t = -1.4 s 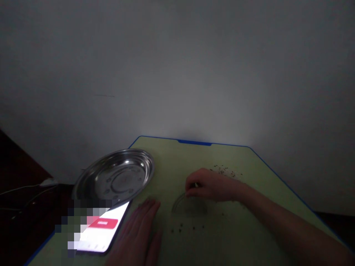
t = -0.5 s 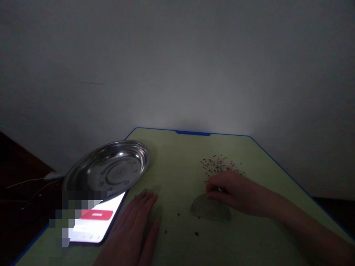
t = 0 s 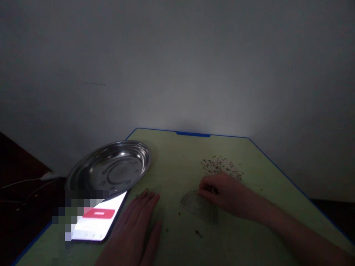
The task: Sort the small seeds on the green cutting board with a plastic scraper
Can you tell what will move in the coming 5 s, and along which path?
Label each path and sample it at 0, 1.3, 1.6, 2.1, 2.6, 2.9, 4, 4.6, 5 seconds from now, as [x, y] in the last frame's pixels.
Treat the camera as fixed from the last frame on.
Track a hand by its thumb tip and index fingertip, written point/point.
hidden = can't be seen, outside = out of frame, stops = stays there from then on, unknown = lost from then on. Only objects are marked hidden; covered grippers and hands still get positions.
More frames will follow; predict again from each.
clear plastic protractor scraper: [199, 206] [150, 223] [164, 244] [190, 260] outside outside [259, 264] [301, 217] [285, 191]
left hand: [158, 227]/[158, 198] [137, 230]/[144, 201] [138, 230]/[146, 202] [144, 228]/[148, 202] [147, 230]/[151, 205] [150, 231]/[153, 207] [158, 236]/[155, 208] [156, 231]/[155, 207] [155, 234]/[154, 208]
right hand: [201, 193]/[203, 197] [155, 212]/[152, 211] [164, 229]/[162, 225] [188, 240]/[186, 238] [199, 256]/[195, 255] [200, 257]/[196, 257] [278, 262]/outside [321, 214]/[307, 218] [293, 185]/[291, 188]

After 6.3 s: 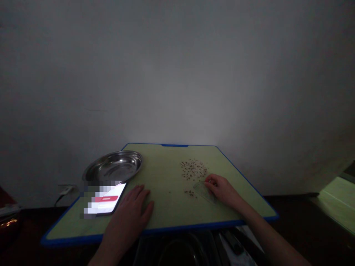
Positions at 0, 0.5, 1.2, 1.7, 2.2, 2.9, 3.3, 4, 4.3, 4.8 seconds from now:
clear plastic protractor scraper: [203, 191] [189, 190] [199, 196] [188, 192] [184, 199] [186, 198] [185, 197] [193, 194] [201, 201] [204, 206]
small cluster of dark seeds: [190, 194] [183, 200] [183, 200] [183, 200] [179, 206] [173, 212] stops
right hand: [207, 182]/[206, 186] [194, 183]/[191, 184] [202, 187]/[201, 190] [192, 184]/[190, 185] [187, 190]/[186, 192] [190, 191]/[188, 192] [187, 191]/[186, 192] [195, 187]/[194, 189] [203, 191]/[202, 194] [205, 196]/[203, 199]

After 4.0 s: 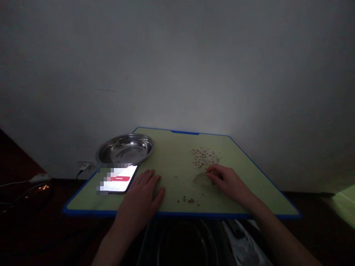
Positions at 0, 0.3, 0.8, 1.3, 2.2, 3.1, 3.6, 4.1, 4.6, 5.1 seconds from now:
clear plastic protractor scraper: [205, 182] [214, 190] [217, 195] [217, 199] [216, 197] [203, 194] [198, 190] [196, 190] [196, 194] [198, 178]
right hand: [208, 175]/[207, 177] [216, 180]/[215, 183] [218, 185]/[216, 188] [218, 190]/[216, 194] [216, 188]/[213, 191] [205, 185]/[202, 187] [203, 181]/[200, 182] [200, 181]/[197, 182] [199, 183]/[196, 186] [204, 172]/[202, 174]

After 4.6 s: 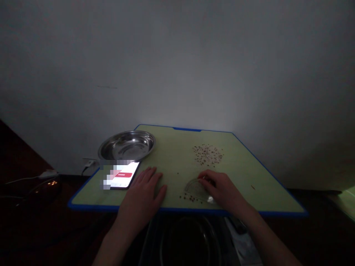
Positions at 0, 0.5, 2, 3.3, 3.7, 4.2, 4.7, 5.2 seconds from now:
clear plastic protractor scraper: [198, 190] [200, 174] [208, 189] [214, 164] [227, 169] [238, 161] [236, 179] [220, 183]
small cluster of dark seeds: [191, 199] [191, 199] [191, 199] [191, 199] [191, 199] [191, 199] [191, 199] [200, 186]
right hand: [201, 179]/[198, 182] [206, 169]/[204, 171] [210, 178]/[205, 176] [218, 160]/[217, 165] [228, 162]/[227, 167] [241, 155]/[242, 160] [236, 168]/[237, 175] [221, 173]/[220, 177]

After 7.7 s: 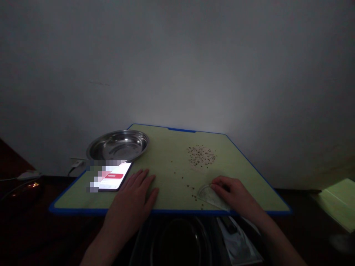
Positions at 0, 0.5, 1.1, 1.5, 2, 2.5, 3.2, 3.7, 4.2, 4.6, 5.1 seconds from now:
clear plastic protractor scraper: [211, 197] [210, 195] [211, 193] [210, 192] [213, 196] [208, 186] [206, 188] [209, 196] [200, 194] [199, 188] [201, 173]
small cluster of dark seeds: [194, 196] [193, 195] [193, 195] [193, 195] [193, 195] [193, 195] [190, 202] [190, 206] stops
right hand: [212, 184]/[211, 190] [212, 186]/[211, 191] [214, 184]/[212, 188] [212, 182]/[210, 187] [215, 185]/[213, 191] [212, 178]/[210, 183] [210, 180]/[208, 186] [210, 186]/[209, 192] [204, 183]/[202, 188] [205, 179]/[203, 183] [206, 167]/[205, 170]

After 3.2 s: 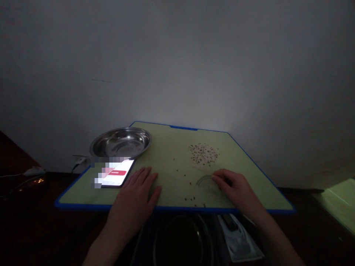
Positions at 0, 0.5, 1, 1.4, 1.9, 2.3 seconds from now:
clear plastic protractor scraper: [209, 185] [212, 194] [203, 192] [202, 186] [203, 170] [198, 168]
right hand: [212, 178]/[210, 184] [213, 184]/[211, 190] [206, 180]/[204, 186] [208, 177]/[206, 181] [209, 165]/[207, 168] [202, 163]/[202, 167]

